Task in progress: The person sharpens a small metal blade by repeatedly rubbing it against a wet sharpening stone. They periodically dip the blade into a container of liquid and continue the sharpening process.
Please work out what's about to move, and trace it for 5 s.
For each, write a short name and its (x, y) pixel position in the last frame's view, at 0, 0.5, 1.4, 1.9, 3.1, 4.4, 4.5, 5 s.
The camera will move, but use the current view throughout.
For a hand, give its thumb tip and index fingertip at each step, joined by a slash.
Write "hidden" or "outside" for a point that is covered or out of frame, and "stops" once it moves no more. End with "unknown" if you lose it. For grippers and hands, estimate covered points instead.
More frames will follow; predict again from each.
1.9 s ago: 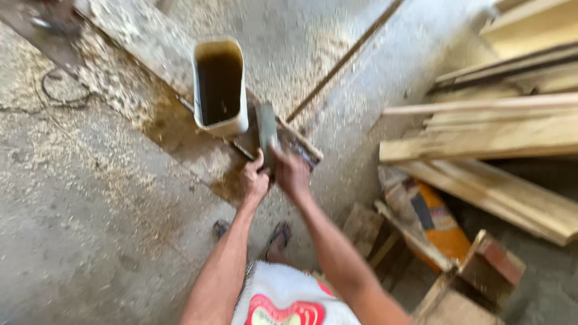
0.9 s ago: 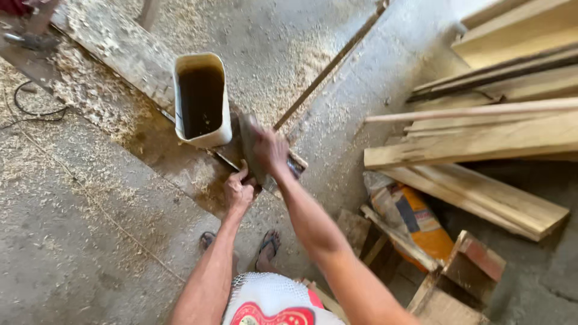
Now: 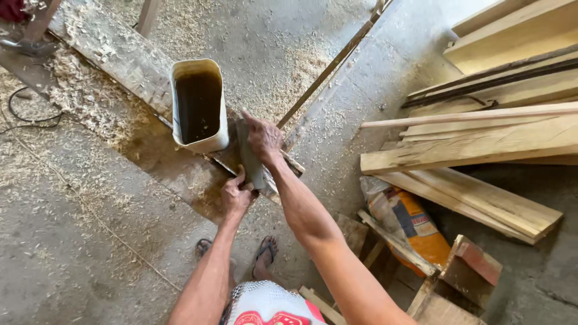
small flat metal blade: (247, 118) (257, 148) (258, 179) (251, 135) (273, 92) (198, 99) (209, 103) (244, 127)
left hand: (251, 186)/(245, 168) (249, 187)/(246, 168) (252, 181)/(246, 164) (252, 184)/(246, 166) (246, 192)/(239, 175) (170, 104)/(177, 92) (185, 110)/(192, 97) (217, 113)/(223, 113)
right hand: (255, 134)/(247, 125) (257, 148)/(253, 140) (258, 158)/(253, 149) (255, 149)/(248, 137) (254, 110)/(252, 103) (206, 101)/(208, 96) (217, 103)/(218, 101) (245, 126)/(243, 125)

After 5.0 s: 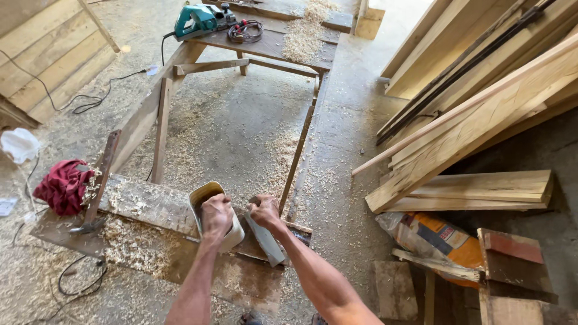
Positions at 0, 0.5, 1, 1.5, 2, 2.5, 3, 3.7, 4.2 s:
small flat metal blade: (250, 207) (260, 210) (271, 221) (269, 223) (265, 226) (274, 232) (269, 237) (258, 226) (273, 252)
left hand: (228, 206)/(232, 205) (250, 211)/(256, 200) (263, 218)/(263, 213) (261, 220)/(260, 216) (252, 222)/(250, 219) (221, 215)/(227, 211) (250, 227)/(257, 226) (271, 270)/(262, 261) (265, 267)/(259, 257)
right hand: (251, 206)/(249, 206) (261, 210)/(260, 221) (269, 212)/(267, 217) (271, 213)/(269, 220) (273, 219)/(269, 227) (278, 235)/(273, 230) (272, 245)/(269, 231) (267, 238)/(260, 227) (272, 242)/(263, 232)

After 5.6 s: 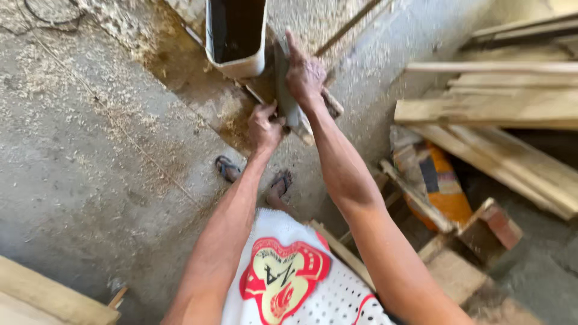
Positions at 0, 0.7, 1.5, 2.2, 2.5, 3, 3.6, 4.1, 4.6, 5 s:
small flat metal blade: (288, 43) (289, 53) (291, 52) (300, 101) (299, 123) (297, 94) (290, 59) (294, 120) (295, 100) (298, 98)
right hand: (298, 77)/(292, 50) (297, 82)/(295, 58) (297, 82)/(296, 57) (299, 106)/(301, 84) (302, 109)/(301, 93) (303, 101)/(297, 78) (298, 89)/(292, 61) (297, 103)/(295, 81) (298, 106)/(293, 80) (296, 99)/(298, 77)

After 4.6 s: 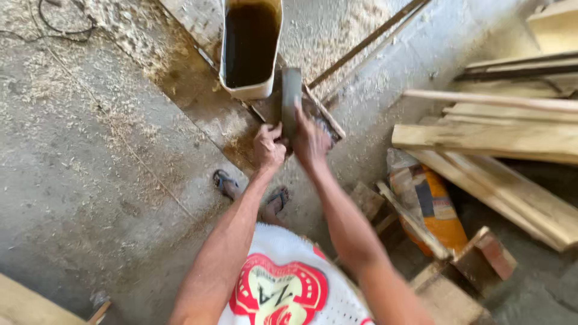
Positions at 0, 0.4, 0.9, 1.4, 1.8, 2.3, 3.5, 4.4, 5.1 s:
small flat metal blade: (298, 109) (301, 107) (298, 57) (298, 62) (297, 63) (303, 120) (315, 66) (293, 156) (221, 72)
left hand: (281, 131)/(280, 121) (285, 134)/(282, 121) (287, 139)/(284, 128) (289, 140)/(282, 127) (288, 139)/(284, 126) (286, 140)/(283, 129) (281, 135)/(281, 122) (286, 146)/(288, 143) (205, 65)/(205, 55)
right hand: (301, 115)/(297, 89) (299, 108)/(302, 86) (304, 87)/(303, 62) (305, 94)/(304, 69) (302, 90)/(302, 67) (306, 116)/(303, 94) (315, 81)/(320, 56) (304, 156)/(295, 151) (226, 78)/(230, 70)

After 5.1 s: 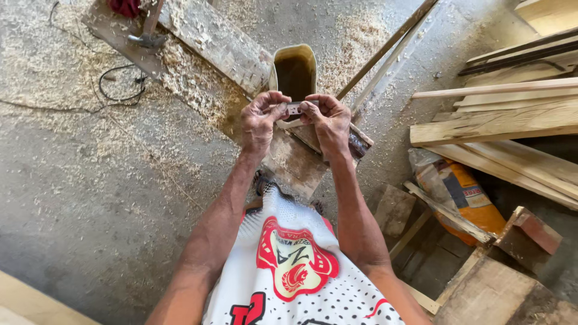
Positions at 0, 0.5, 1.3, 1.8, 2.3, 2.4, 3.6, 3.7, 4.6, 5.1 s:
small flat metal blade: (296, 108) (289, 72) (298, 98) (338, 142) (331, 139) (331, 132) (338, 137) (334, 104) (335, 92) (342, 123)
left hand: (282, 107)/(281, 100) (256, 104)/(256, 93) (300, 166)/(300, 162) (319, 153)/(310, 141) (322, 156)/(317, 143) (324, 155)/(317, 143) (325, 152)/(319, 137) (325, 156)/(320, 140) (321, 151)/(315, 135) (323, 151)/(318, 136)
right hand: (303, 111)/(304, 105) (288, 76)/(290, 75) (305, 88)/(302, 78) (335, 140)/(335, 123) (335, 133)/(330, 122) (334, 133)/(330, 121) (339, 128)/(333, 118) (339, 119)/(331, 109) (341, 109)/(332, 101) (342, 126)/(335, 115)

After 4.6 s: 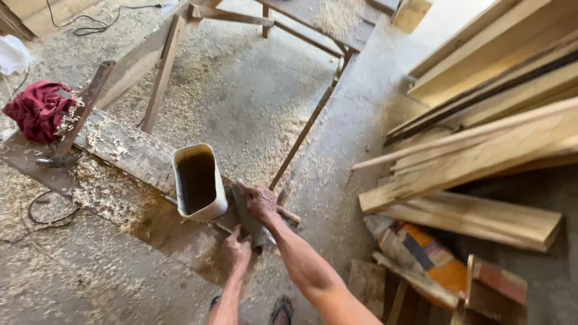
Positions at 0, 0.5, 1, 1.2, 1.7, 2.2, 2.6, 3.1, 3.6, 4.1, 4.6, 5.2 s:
small flat metal blade: (244, 189) (256, 215) (257, 241) (243, 198) (253, 205) (258, 239) (256, 233) (255, 243) (248, 211) (242, 193) (252, 208) (250, 225)
right hand: (251, 203)/(243, 196) (255, 219)/(248, 209) (253, 228)/(249, 220) (251, 211)/(243, 203) (251, 216)/(246, 209) (255, 229)/(250, 218) (255, 226)/(248, 215) (253, 231)/(248, 222) (250, 222)/(244, 215) (250, 210)/(246, 208) (251, 220)/(246, 212) (250, 225)/(246, 220)

